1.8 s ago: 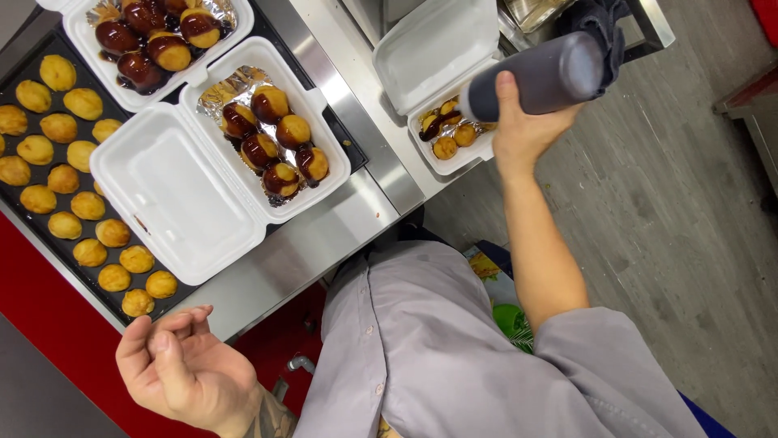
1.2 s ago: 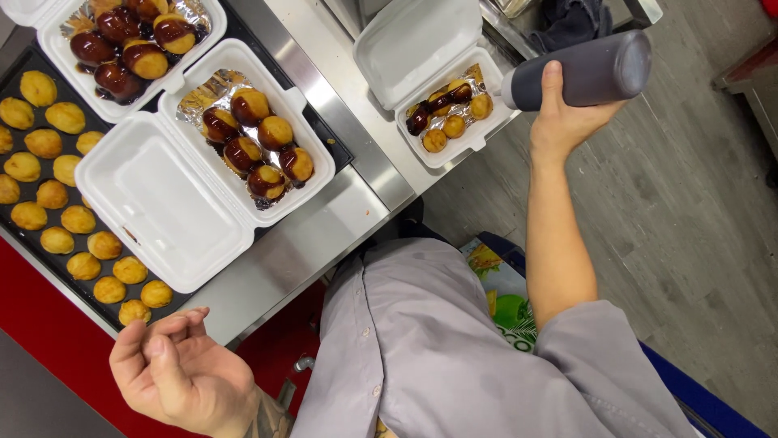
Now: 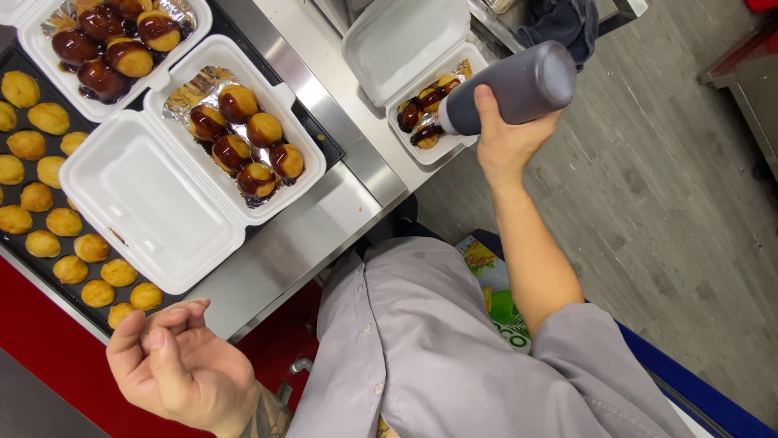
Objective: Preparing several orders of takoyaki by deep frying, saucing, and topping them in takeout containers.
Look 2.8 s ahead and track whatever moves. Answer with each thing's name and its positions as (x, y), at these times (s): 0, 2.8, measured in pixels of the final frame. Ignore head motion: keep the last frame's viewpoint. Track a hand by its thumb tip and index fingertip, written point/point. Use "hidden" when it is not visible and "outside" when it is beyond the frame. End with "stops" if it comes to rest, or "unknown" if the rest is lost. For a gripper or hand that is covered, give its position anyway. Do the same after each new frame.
right hand: (485, 87)/(541, 69) outside

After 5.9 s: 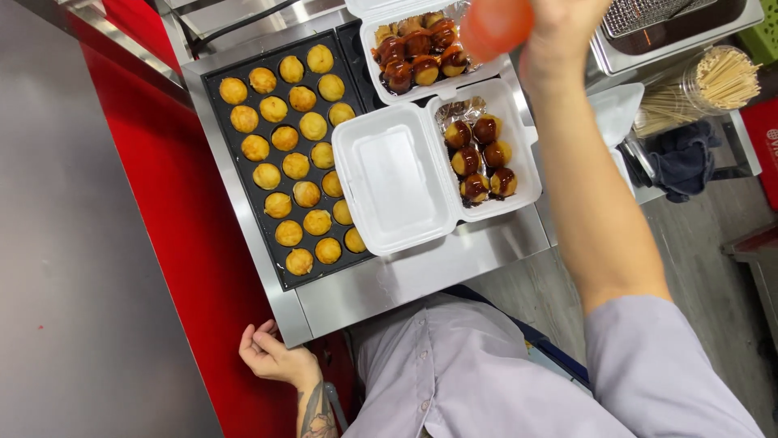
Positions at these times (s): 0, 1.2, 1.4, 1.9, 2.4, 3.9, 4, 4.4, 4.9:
orange sauce squeeze bottle: (496, 24) (550, 106) (573, 129) (714, 166) (649, 176) hidden hidden outside hidden
left hand: (256, 333)/(252, 326) (259, 354)/(257, 349) (260, 352)/(257, 347) (257, 351)/(256, 346) (263, 345)/(263, 342) (249, 334)/(233, 339) (243, 325)/(221, 331) outside (203, 1)/outside
right hand: outside (559, 109)/(549, 59) (566, 158)/(560, 91) (704, 167)/(726, 146) (632, 172)/(661, 166) unknown

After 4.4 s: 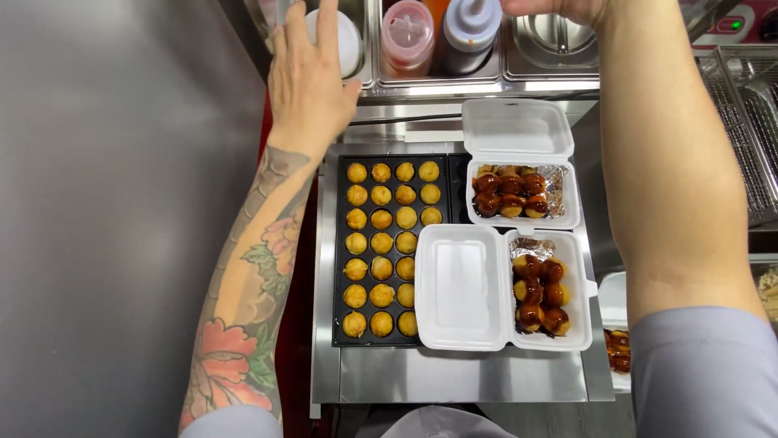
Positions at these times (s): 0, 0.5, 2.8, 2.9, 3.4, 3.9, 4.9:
white mayonnaise squeeze bottle: (340, 44) (313, 104) hidden hidden hidden (556, 164) (532, 203)
left hand: (355, 78)/outside (356, 126)/(329, 101) (280, 329)/(277, 327) (280, 330)/(277, 326) (281, 330)/(279, 328) (276, 334)/(274, 331) (273, 356)/(274, 355)

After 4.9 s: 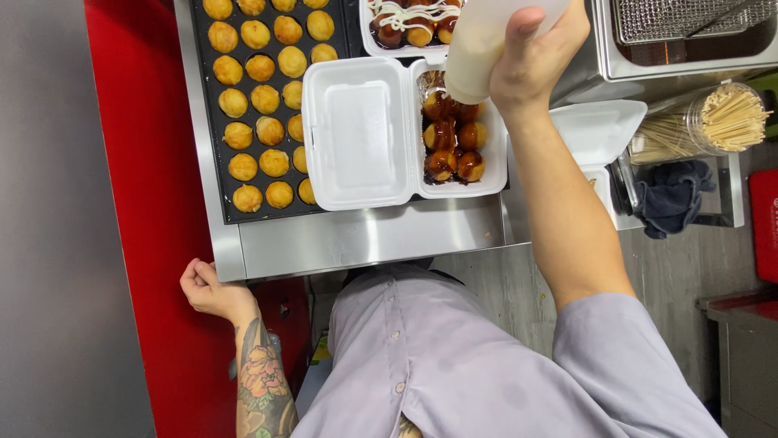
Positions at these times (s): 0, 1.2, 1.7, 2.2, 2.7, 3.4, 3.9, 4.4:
white mayonnaise squeeze bottle: (489, 43) hidden (560, 30) (619, 139) (632, 178) (675, 162) (685, 162) (693, 173)
left hand: (196, 264)/(200, 262) (192, 259)/(196, 255) (193, 255)/(195, 252) (172, 261)/(177, 255) (287, 284)/(283, 283) (322, 287)/(313, 284) (326, 292)/(316, 289) (330, 291)/(320, 287)

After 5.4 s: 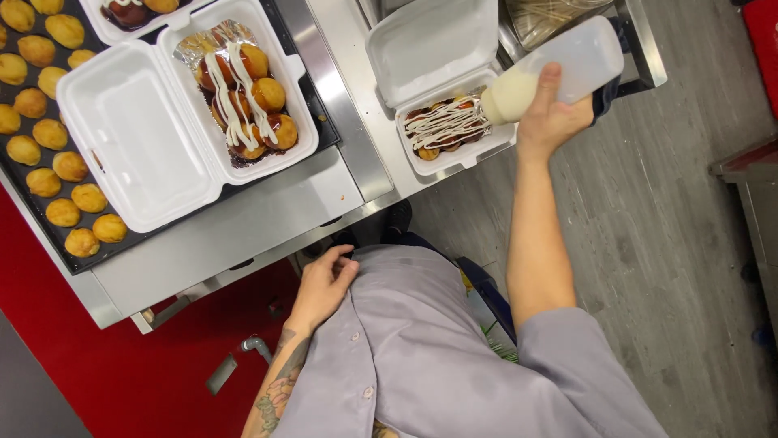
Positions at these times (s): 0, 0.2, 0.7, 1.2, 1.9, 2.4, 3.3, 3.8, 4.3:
white mayonnaise squeeze bottle: (553, 72) (583, 79) (534, 125) outside outside hidden hidden hidden hidden
left hand: (352, 264)/(347, 248) (380, 259)/(376, 239) (420, 266)/(409, 217) outside outside outside outside outside outside
right hand: (549, 64)/(557, 63) (584, 81)/(584, 73) (578, 130)/(537, 99) (97, 183)/(29, 178) (377, 214)/(361, 201) outside outside outside outside

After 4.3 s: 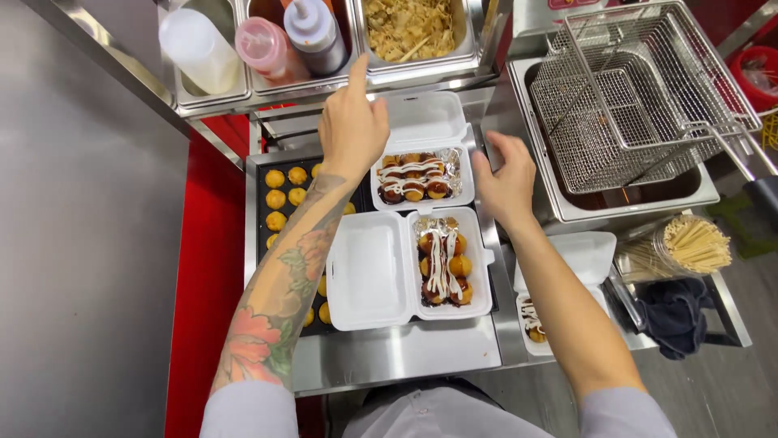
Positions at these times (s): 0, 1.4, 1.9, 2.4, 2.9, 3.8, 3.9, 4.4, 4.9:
steel pan of bonito flakes: (413, 30) (388, 37) (387, 33) (352, 97) (317, 242) (318, 235) (319, 235) (322, 224) (324, 223)
pair of wooden chopsticks: (416, 49) hidden hidden (393, 98) (328, 190) (342, 166) (339, 167) (354, 145) (391, 121)
clump of bonito flakes: hidden hidden hidden hidden hidden (304, 217) (298, 220) (310, 199) (339, 166)
left hand: (379, 99)/(362, 58) (374, 38)/(354, 48) (355, 3)/(357, 9) (305, 117)/(305, 113) (303, 291)/(303, 286) (303, 284)/(302, 280) (304, 282)/(305, 277) (308, 276)/(307, 269) (307, 272)/(305, 262)
right hand: (475, 153)/(487, 135) (400, 31)/(406, 28) (407, 7)/(409, 2) (369, 56)/(383, 62) (317, 177)/(311, 171) (334, 147)/(328, 142) (327, 146)/(322, 141) (344, 123)/(336, 120) (399, 95)/(398, 109)

